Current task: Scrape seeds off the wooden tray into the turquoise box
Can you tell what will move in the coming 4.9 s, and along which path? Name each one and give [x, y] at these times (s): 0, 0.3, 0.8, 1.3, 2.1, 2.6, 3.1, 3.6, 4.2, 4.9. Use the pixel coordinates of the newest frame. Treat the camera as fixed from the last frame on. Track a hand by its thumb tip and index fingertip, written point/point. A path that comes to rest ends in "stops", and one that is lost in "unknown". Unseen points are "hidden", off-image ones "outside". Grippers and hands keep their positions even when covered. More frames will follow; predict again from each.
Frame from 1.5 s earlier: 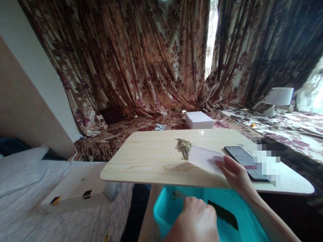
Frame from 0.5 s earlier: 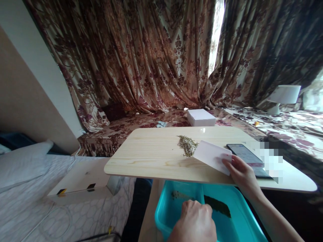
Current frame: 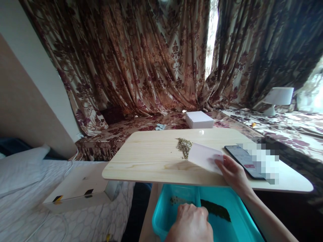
translucent white plastic scraper: [206, 158] [205, 156] [210, 159] [204, 159] [205, 167] [208, 154] [207, 156] [214, 160] [208, 157] [213, 160]
turquoise two-compartment box: [200, 215] [197, 214] [201, 213] [203, 214] [201, 214] [177, 215] stops
left hand: [203, 221]/[204, 225] [203, 219]/[202, 221] [205, 219]/[204, 220] [208, 221]/[206, 218] [205, 222]/[202, 219] [178, 212]/[181, 220] stops
right hand: [214, 159]/[214, 157] [212, 157]/[212, 154] [218, 160]/[218, 157] [211, 160]/[212, 159] [215, 169]/[218, 168] [214, 155]/[215, 153] [214, 157]/[214, 154] [224, 162]/[222, 160] [215, 157]/[215, 156] [221, 161]/[221, 158]

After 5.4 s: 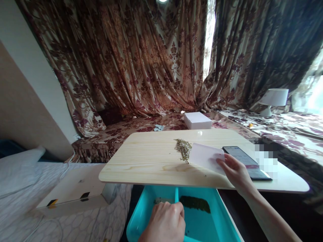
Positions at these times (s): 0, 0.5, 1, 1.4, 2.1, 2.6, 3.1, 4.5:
translucent white plastic scraper: [207, 158] [230, 167] [219, 167] [209, 163] [227, 185] [206, 162] [202, 162] [205, 163]
turquoise two-compartment box: [179, 218] [188, 220] [183, 220] [183, 220] [182, 221] [165, 218] [163, 217] [204, 217]
left hand: [176, 213]/[183, 222] [183, 213]/[190, 221] [179, 214]/[186, 222] [179, 214]/[186, 222] [177, 216]/[185, 224] [161, 213]/[168, 219] [159, 212]/[166, 219] [206, 228]/[206, 226]
right hand: [215, 158]/[215, 156] [240, 169]/[239, 164] [229, 170]/[229, 165] [217, 163]/[217, 160] [242, 186]/[242, 179] [214, 163]/[214, 160] [210, 161]/[209, 160] [215, 164]/[215, 165]

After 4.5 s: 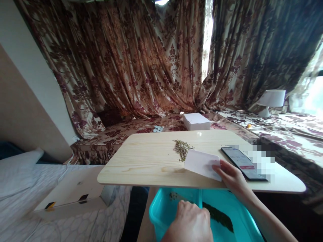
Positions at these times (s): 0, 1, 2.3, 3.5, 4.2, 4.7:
translucent white plastic scraper: [203, 164] [202, 157] [198, 162] [205, 155] stops
turquoise two-compartment box: [202, 218] [203, 219] [204, 217] [169, 219] [170, 220] [171, 221]
left hand: [203, 229]/[203, 227] [204, 231]/[204, 229] [204, 232]/[204, 228] [166, 218]/[173, 223] [167, 217]/[175, 223] [167, 218]/[175, 225]
right hand: [212, 165]/[212, 166] [209, 158]/[208, 156] [207, 162]/[206, 162] [213, 156]/[212, 154] stops

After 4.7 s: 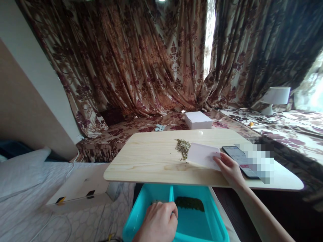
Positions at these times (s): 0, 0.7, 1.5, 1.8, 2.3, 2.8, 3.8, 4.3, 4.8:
translucent white plastic scraper: [204, 156] [204, 158] [204, 157] [204, 160] [203, 159] [201, 159] [202, 159] [198, 161] [193, 163]
right hand: [212, 156]/[212, 153] [213, 155]/[212, 153] [213, 156]/[211, 154] [211, 157]/[210, 155] [211, 157]/[210, 155] [210, 158]/[209, 155] [210, 158]/[210, 155] [208, 161]/[206, 156] [201, 161]/[198, 159]

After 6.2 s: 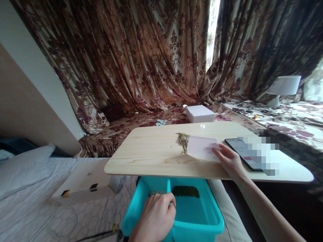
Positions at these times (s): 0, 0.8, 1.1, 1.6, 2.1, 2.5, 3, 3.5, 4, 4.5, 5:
translucent white plastic scraper: [203, 149] [203, 148] [203, 148] [202, 149] [201, 149] [200, 149] [198, 157] [194, 157] [204, 146] [198, 145] [200, 147]
right hand: [211, 147]/[210, 144] [212, 147]/[211, 144] [212, 147]/[211, 144] [211, 148]/[211, 145] [210, 149]/[209, 145] [208, 149]/[208, 146] [207, 151]/[204, 149] [203, 154]/[202, 152] [212, 146]/[212, 143] [204, 145]/[204, 142] [207, 146]/[206, 143]

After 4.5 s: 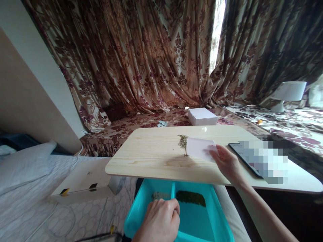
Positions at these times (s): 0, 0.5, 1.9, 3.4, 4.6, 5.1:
translucent white plastic scraper: [202, 149] [204, 150] [205, 154] [200, 168] [208, 151] [204, 153]
turquoise two-compartment box: [176, 212] [176, 213] [184, 212] [162, 211] [172, 212] [172, 213]
left hand: [171, 211]/[179, 216] [172, 211]/[179, 217] [179, 211]/[185, 219] [159, 207]/[166, 211] [167, 208]/[174, 215] [167, 208]/[175, 215]
right hand: [209, 149]/[208, 146] [212, 150]/[211, 147] [213, 155]/[213, 151] [211, 167]/[209, 163] [218, 153]/[218, 150] [213, 153]/[213, 151]

